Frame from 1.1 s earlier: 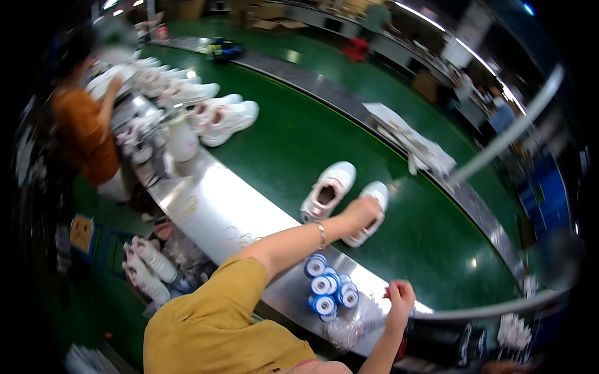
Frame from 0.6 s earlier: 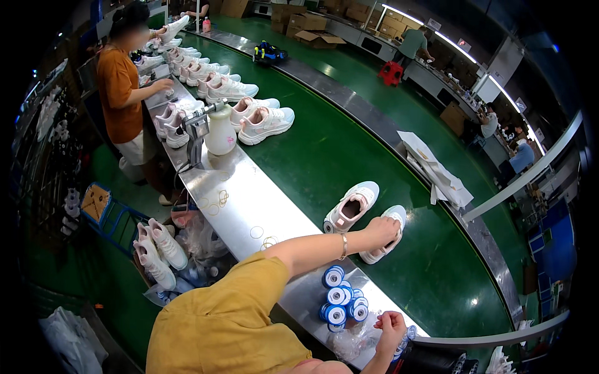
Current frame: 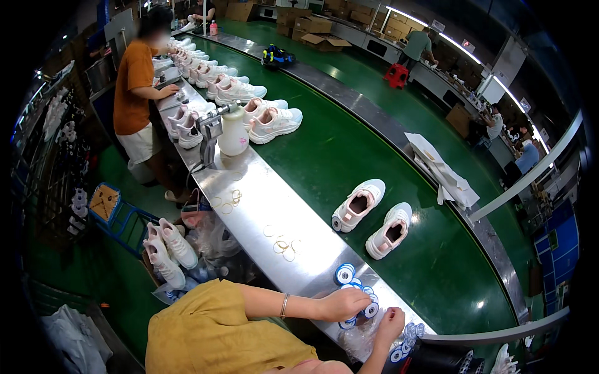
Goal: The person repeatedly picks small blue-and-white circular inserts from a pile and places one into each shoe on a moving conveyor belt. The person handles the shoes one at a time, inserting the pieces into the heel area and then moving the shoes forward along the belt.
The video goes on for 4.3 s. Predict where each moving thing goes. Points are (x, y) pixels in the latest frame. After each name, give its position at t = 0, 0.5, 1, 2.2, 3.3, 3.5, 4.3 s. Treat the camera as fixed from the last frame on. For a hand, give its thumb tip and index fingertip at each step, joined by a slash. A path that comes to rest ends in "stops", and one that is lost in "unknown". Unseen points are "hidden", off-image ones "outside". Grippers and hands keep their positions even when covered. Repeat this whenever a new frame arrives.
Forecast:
blue-and-white round insert: hidden hidden hidden hidden (463, 318) (460, 302) (445, 293)
left hand: (360, 308)/(369, 301) (363, 347)/(373, 340) (365, 361)/(379, 348) (439, 314)/(445, 307) (464, 316)/(463, 314) (461, 300)/(460, 299) (449, 289)/(447, 289)
right hand: (388, 309)/(392, 310) (391, 318)/(390, 321) (397, 323)/(397, 322) (461, 310)/(460, 310) (469, 325)/(467, 326) (463, 313)/(461, 313) (448, 296)/(446, 296)

